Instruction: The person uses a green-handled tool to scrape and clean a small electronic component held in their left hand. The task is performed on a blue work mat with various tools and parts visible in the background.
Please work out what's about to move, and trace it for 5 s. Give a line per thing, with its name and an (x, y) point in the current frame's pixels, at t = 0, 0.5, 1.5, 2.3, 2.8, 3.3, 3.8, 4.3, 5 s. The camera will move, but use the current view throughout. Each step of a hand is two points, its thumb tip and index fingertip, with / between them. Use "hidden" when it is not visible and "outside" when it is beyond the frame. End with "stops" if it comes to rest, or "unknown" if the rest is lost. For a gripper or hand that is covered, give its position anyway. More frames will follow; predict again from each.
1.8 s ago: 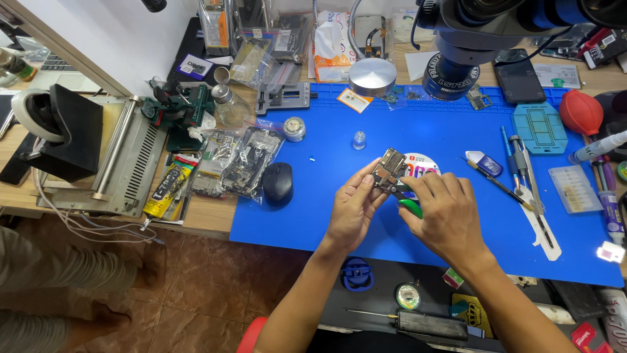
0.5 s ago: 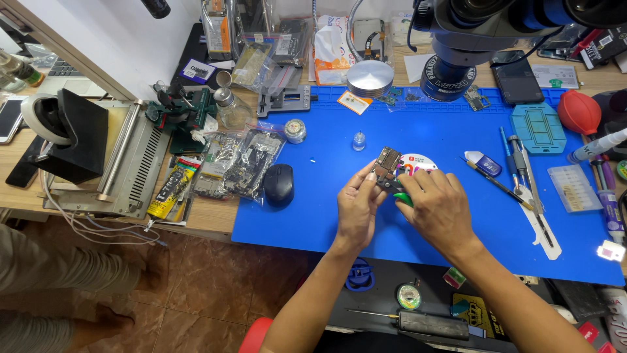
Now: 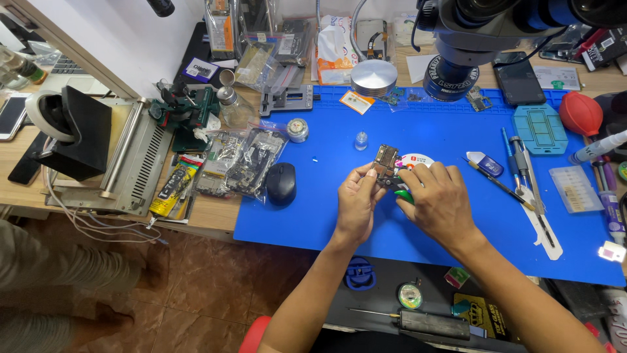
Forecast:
small phone circuit board: (384, 165) (381, 164) (379, 163) (376, 162) (378, 161) (382, 164) (379, 165) (376, 163) (358, 161)
left hand: (374, 170)/(379, 162) (372, 171)/(375, 162) (368, 170)/(371, 162) (366, 172)/(368, 166) (363, 167)/(372, 159) (376, 165)/(374, 158) (375, 160)/(382, 149) (372, 161)/(378, 150) (353, 160)/(362, 151)
right hand: (397, 193)/(404, 174) (393, 190)/(395, 171) (390, 188)/(396, 175) (395, 193)/(396, 176) (393, 192)/(398, 175) (411, 193)/(404, 173) (407, 192)/(403, 173) (401, 188)/(399, 174) (397, 193)/(400, 167)

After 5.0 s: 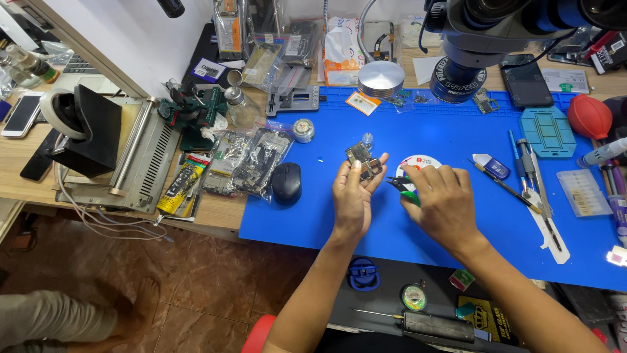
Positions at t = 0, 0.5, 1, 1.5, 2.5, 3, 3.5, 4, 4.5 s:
small phone circuit board: (363, 162) (374, 169) (380, 176) (380, 180) (377, 187) (377, 191) stops
left hand: (359, 160)/(368, 151) (374, 170)/(361, 165) (387, 178)/(385, 170) (392, 179)/(394, 169) (386, 187)/(391, 180) stops
right hand: (402, 193)/(406, 167) (419, 201)/(410, 163) (412, 198)/(410, 161) (404, 193)/(411, 170) (398, 196)/(404, 182) (397, 199)/(404, 176) (398, 200)/(403, 183) stops

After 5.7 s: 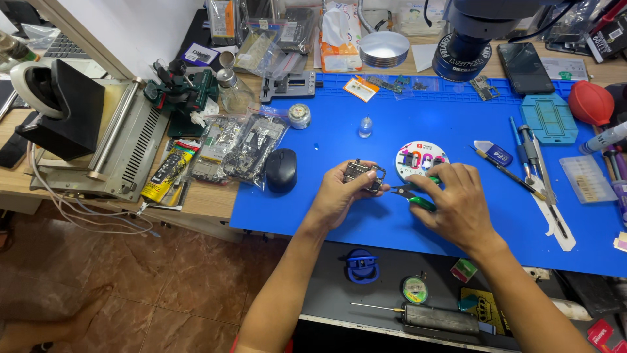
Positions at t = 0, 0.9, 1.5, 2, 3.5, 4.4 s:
green-handled cutting pliers: (417, 198) (412, 192) (408, 191) stops
right hand: (410, 199)/(412, 177) (412, 195)/(405, 174) (406, 194)/(404, 176) (403, 194)/(398, 173) (404, 195)/(394, 167) (407, 193)/(395, 167)

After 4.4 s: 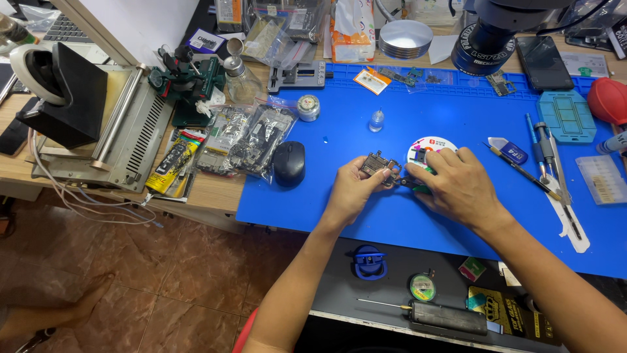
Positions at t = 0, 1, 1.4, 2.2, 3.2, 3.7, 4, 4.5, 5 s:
green-handled cutting pliers: (417, 185) (421, 189) (440, 179) (432, 160) (412, 174) (417, 177) (427, 175) (418, 177) (416, 176)
left hand: (393, 169)/(388, 160) (386, 161)/(381, 158) (383, 158)/(376, 155) (383, 164)/(385, 157) (387, 164)/(386, 160) stops
right hand: (418, 189)/(407, 163) (412, 195)/(416, 171) (428, 181)/(434, 167) (414, 176)/(418, 143) (406, 181)/(411, 155) (406, 183)/(408, 162) (417, 181)/(419, 151) (410, 183)/(414, 161) (412, 185)/(413, 163)

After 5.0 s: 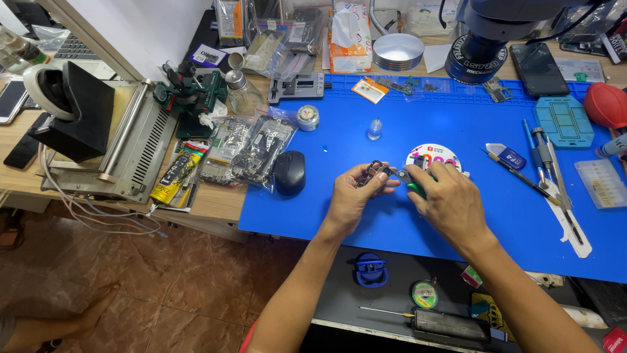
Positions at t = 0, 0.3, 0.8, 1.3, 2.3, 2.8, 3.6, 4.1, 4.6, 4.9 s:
green-handled cutting pliers: (414, 183) (414, 181) (417, 184) (416, 183) (421, 187) (420, 189) (416, 187) (427, 192) stops
left hand: (387, 174)/(387, 166) (386, 173)/(387, 163) (386, 174)/(387, 163) (389, 175)/(389, 163) (389, 179)/(389, 171) (387, 178)/(387, 169) (385, 177)/(386, 169) (392, 184)/(391, 176) stops
right hand: (411, 192)/(411, 170) (413, 192)/(411, 170) (414, 192)/(413, 167) (413, 190)/(413, 168) (425, 196)/(416, 174) (413, 195)/(410, 172) (411, 195)/(405, 170) (425, 203)/(406, 190) (420, 209)/(416, 220) (420, 204)/(404, 182)

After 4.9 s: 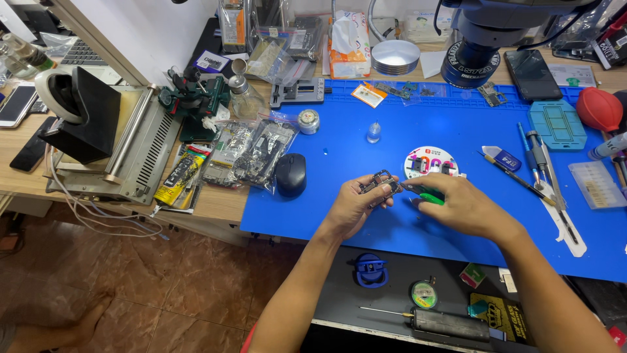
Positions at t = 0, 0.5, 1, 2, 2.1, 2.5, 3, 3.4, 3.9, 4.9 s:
small phone circuit board: (379, 183) (379, 184) (382, 191) (383, 198) (384, 199) (384, 198) (384, 198) (384, 197) (395, 195) (397, 177)
green-handled cutting pliers: (427, 195) (420, 198) (430, 198) (427, 206) (427, 207) (425, 207) (424, 205) (425, 207) (428, 206) (467, 195)
left hand: (391, 187)/(391, 179) (389, 187)/(391, 178) (394, 194)/(398, 186) (395, 197)/(397, 198) (396, 198)/(397, 198) (395, 196)/(397, 196) (397, 198)/(397, 197) (404, 201)/(399, 198) (414, 196)/(405, 196) (411, 178)/(413, 173)
right hand: (419, 204)/(404, 184) (412, 204)/(401, 179) (422, 206)/(408, 188) (420, 215)/(404, 197) (423, 218)/(404, 202) (417, 207)/(407, 184) (417, 210)/(408, 188) (418, 211)/(410, 190) (425, 206)/(422, 192) (454, 203)/(456, 183)

